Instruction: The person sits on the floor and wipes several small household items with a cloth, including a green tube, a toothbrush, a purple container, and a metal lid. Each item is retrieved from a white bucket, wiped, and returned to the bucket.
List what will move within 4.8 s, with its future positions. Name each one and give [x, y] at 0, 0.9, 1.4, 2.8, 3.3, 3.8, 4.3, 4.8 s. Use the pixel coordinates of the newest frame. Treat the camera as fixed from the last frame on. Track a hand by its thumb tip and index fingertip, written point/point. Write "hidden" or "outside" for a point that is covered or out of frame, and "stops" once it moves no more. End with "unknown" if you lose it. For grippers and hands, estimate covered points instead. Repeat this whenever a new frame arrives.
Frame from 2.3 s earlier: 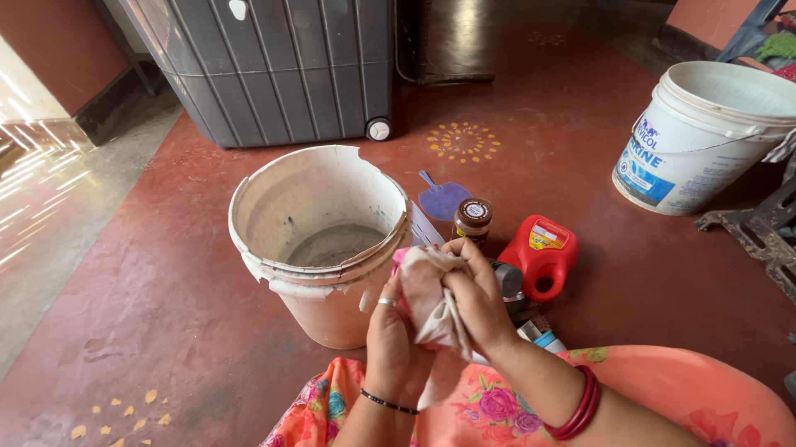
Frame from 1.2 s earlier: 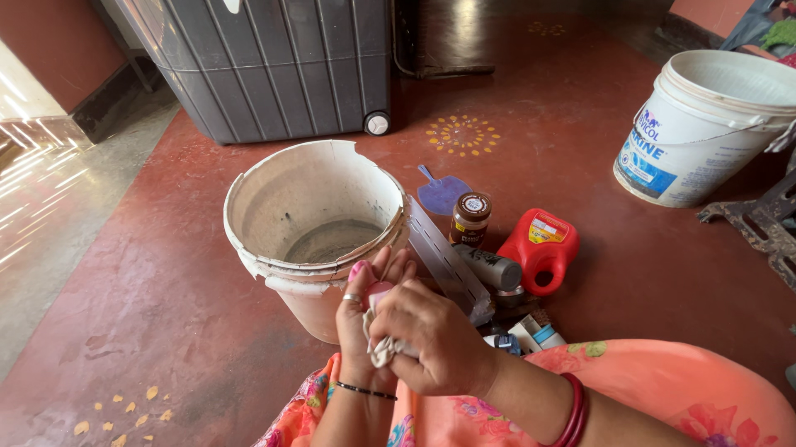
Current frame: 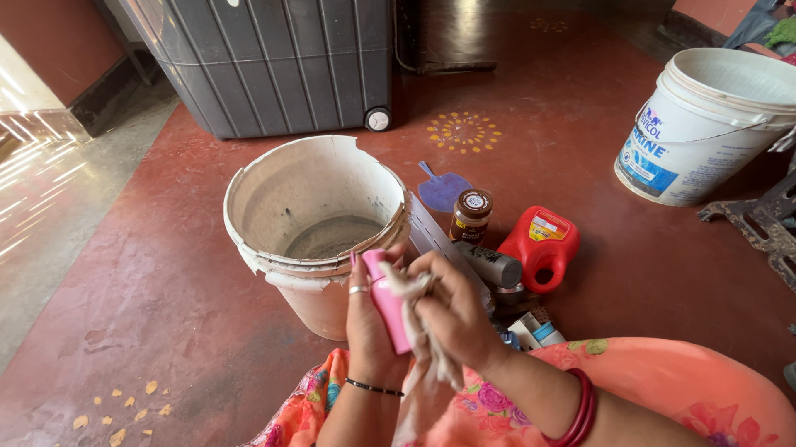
off-white cloth: [423, 335] [390, 349] [400, 323] [386, 352] [438, 330] [431, 332] [413, 366] [381, 339]
small pink bottle: [388, 302] [383, 287] [389, 263] [379, 289] [396, 304] [399, 303] [361, 291] [375, 294]
left hand: [352, 262]/[398, 255] [357, 256]/[398, 249] [387, 266]/[418, 261] [356, 253]/[401, 236] [365, 253]/[424, 232] [378, 249]/[421, 248] [333, 255]/[366, 244] [353, 273]/[382, 276]
right hand: [415, 301]/[406, 284] [400, 348]/[395, 334] [411, 324]/[404, 307] [398, 350]/[395, 331] [426, 291]/[418, 276] [429, 294]/[419, 281] [398, 339]/[402, 322] [386, 365]/[389, 320]

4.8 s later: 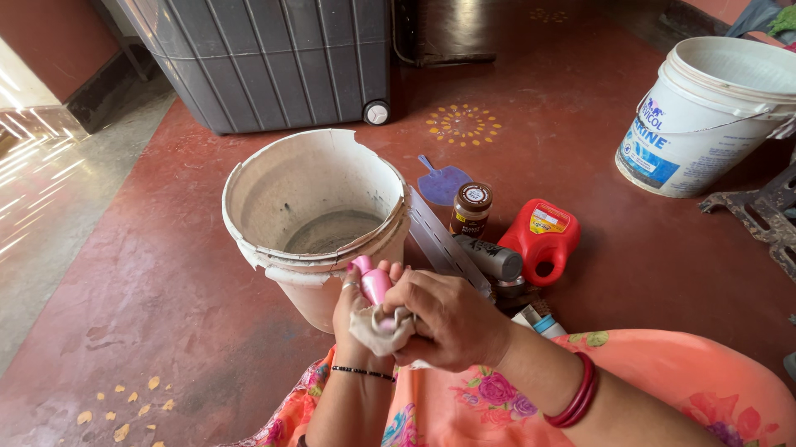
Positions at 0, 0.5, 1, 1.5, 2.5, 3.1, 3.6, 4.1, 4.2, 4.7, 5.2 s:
off-white cloth: [382, 330] [391, 327] [417, 326] [418, 320] [443, 322] [490, 277] [508, 286] [506, 283] [505, 284] [493, 230] [401, 306]
small pink bottle: [376, 286] [380, 283] [385, 278] [387, 270] [390, 252] [472, 298] [485, 295] hidden hidden hidden hidden
chipped white bucket: [316, 226] [316, 226] [316, 226] [316, 226] [316, 226] [316, 226] [328, 222] [334, 224] [341, 224] [364, 260] [381, 308]
left hand: [354, 265]/[382, 267] [362, 263]/[379, 268] [366, 256]/[379, 255] [368, 253]/[386, 233] [389, 254]/[405, 233] [458, 262]/[451, 248] [431, 252]/[391, 211] [417, 273]/[405, 253] [408, 277]/[410, 262] [462, 346]/[458, 309] [473, 419]/[480, 352]
right hand: [387, 356]/[390, 310] [400, 341]/[399, 303] [410, 317]/[403, 296] [407, 287]/[403, 272] [413, 282]/[402, 265] [474, 238]/[465, 240] [502, 257]/[507, 264] [507, 261]/[509, 266] [505, 266]/[509, 270] [494, 202]/[502, 177] [387, 294]/[369, 279]

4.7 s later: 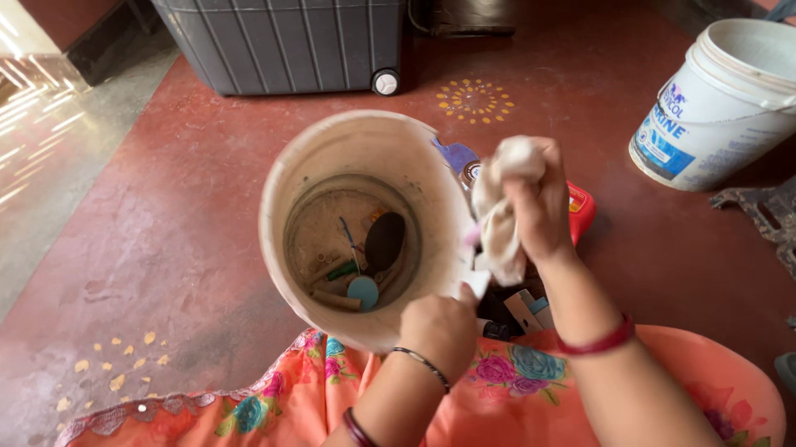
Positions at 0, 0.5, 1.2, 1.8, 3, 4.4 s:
off-white cloth: [502, 209] [402, 281] [369, 295] [378, 300] [359, 297] [349, 256]
chipped white bucket: [367, 232] [384, 282] [395, 290] [396, 286] [398, 293] [385, 270]
blue and white toothbrush: [350, 240] [350, 240] [350, 240] [350, 240] [350, 240] [324, 208]
green tube: [342, 269] [342, 269] [342, 269] [342, 269] hidden [310, 226]
left hand: [462, 324]/[459, 287] [467, 394]/[478, 331] [471, 405]/[457, 370] [470, 408]/[453, 370] [465, 413]/[453, 371] [460, 389]/[434, 345]
right hand: [505, 180]/[516, 154] [388, 268]/[370, 252] [378, 293]/[358, 274] [365, 287]/[342, 263] [351, 295]/[349, 280] [336, 239]/[325, 227]

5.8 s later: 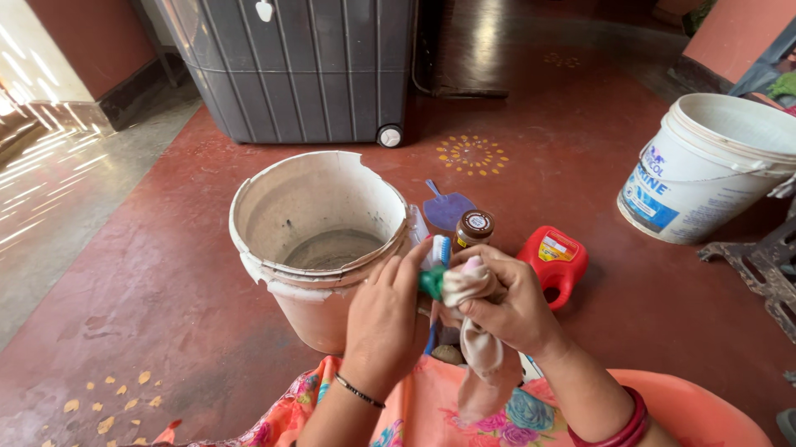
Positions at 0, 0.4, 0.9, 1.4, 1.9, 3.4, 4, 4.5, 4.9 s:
off-white cloth: [478, 317] [470, 299] [437, 265] [394, 248] [291, 264] [293, 282] [296, 276] [305, 278] [321, 274]
blue and white toothbrush: [439, 267] [448, 249] [416, 211] [372, 217] [275, 235] [293, 236] [296, 239] [303, 212] [311, 222]
green tube: [432, 283] [422, 284] [397, 273] [371, 292] [277, 296] [279, 303] [276, 310] [285, 305] [280, 298]
left hand: [426, 299]/[424, 243] [438, 300]/[445, 271] [419, 283]/[412, 258] [402, 314]/[385, 270] [302, 292]/[293, 273] [295, 290]/[321, 305] [287, 294]/[310, 293] [305, 303]/[311, 289] [297, 286]/[319, 294]
right hand: [462, 307]/[453, 278] [463, 273]/[462, 251] [433, 291]/[446, 252] [401, 269]/[397, 241] [295, 244]/[282, 258] [281, 244]/[266, 234] [287, 240]/[271, 234] [287, 252]/[282, 230] [307, 228]/[291, 225]

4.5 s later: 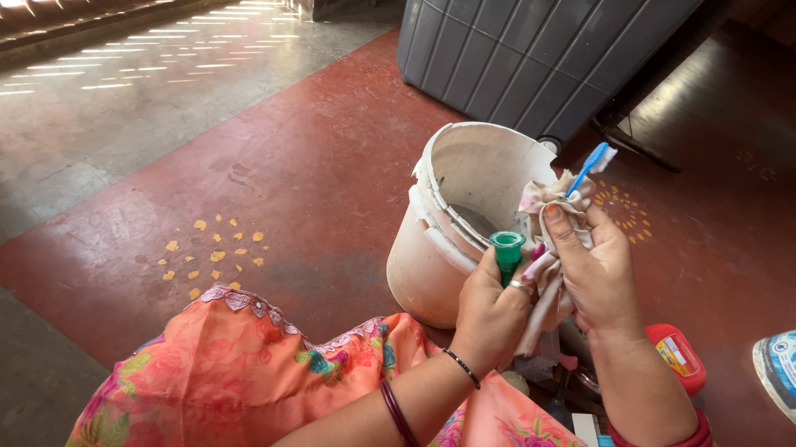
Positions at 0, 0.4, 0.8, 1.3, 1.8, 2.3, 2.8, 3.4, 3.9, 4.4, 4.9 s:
off-white cloth: [549, 242] [563, 247] [536, 254] [525, 263] [535, 236] [582, 233] [649, 269] [689, 284] [669, 277] [668, 281] [679, 264]
blue and white toothbrush: [578, 184] [578, 197] [532, 182] [526, 181] [554, 185] [603, 195] [680, 250] [677, 298] [665, 282] [673, 264] [646, 216]
green tube: [506, 253] [509, 245] [478, 229] [473, 226] [489, 227] [522, 246] [580, 294] [616, 318] [605, 314] [577, 288] [554, 268]
left hand: [532, 263]/[537, 253] [535, 245]/[546, 262] [500, 226]/[517, 230] [504, 240]/[516, 226] [520, 251]/[524, 236] [542, 270]/[551, 259] [594, 313]/[590, 291] [631, 335]/[619, 319] [622, 331]/[617, 321] [595, 304]/[601, 292] [573, 275]/[581, 276]
right hand: [557, 211]/[547, 189] [586, 201]/[557, 189] [538, 254]/[524, 197] [535, 252]/[517, 205] [555, 221]/[533, 202] [609, 222]/[587, 201] [690, 267]/[653, 254] [706, 284]/[673, 261] [698, 275]/[672, 260] [717, 292]/[710, 269] [704, 277]/[739, 270]

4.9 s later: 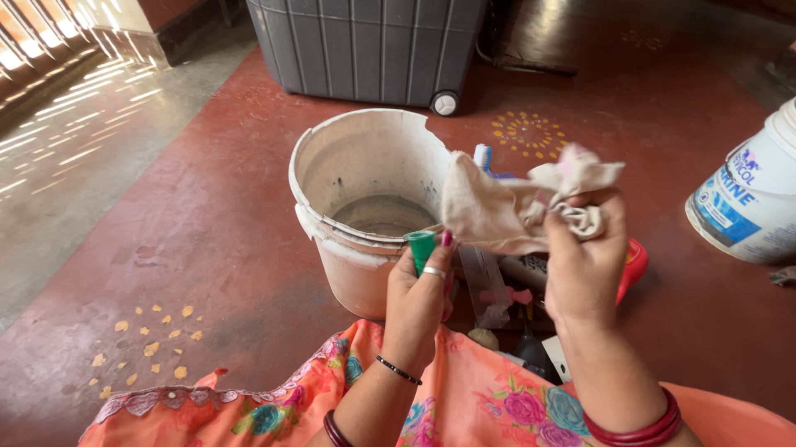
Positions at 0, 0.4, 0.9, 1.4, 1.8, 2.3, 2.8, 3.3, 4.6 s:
off-white cloth: [520, 205] [459, 238] [513, 226] [536, 214] [564, 221] [515, 216] [495, 228] [490, 232] [544, 193]
blue and white toothbrush: [481, 168] [459, 180] [512, 201] [513, 217] [543, 242] [501, 254] [503, 189] [507, 191] [517, 250]
green tube: [422, 251] [429, 267] [468, 270] [469, 275] [497, 290] [476, 279] [465, 271] [463, 270] [490, 285]
left hand: [440, 252]/[449, 248] [452, 265]/[465, 236] [491, 276]/[488, 269] [481, 288]/[482, 275] [510, 306]/[499, 296] [494, 290]/[491, 282] [483, 281]/[485, 273] [487, 272]/[492, 275] [503, 301]/[510, 291]
right hand: [545, 209]/[568, 192] [452, 262]/[466, 229] [514, 227]/[495, 222] [584, 198]/[539, 179] [577, 179]/[553, 185] [552, 202]/[518, 186] [519, 214]/[499, 201] [508, 228]/[489, 219] [540, 212]/[547, 186]

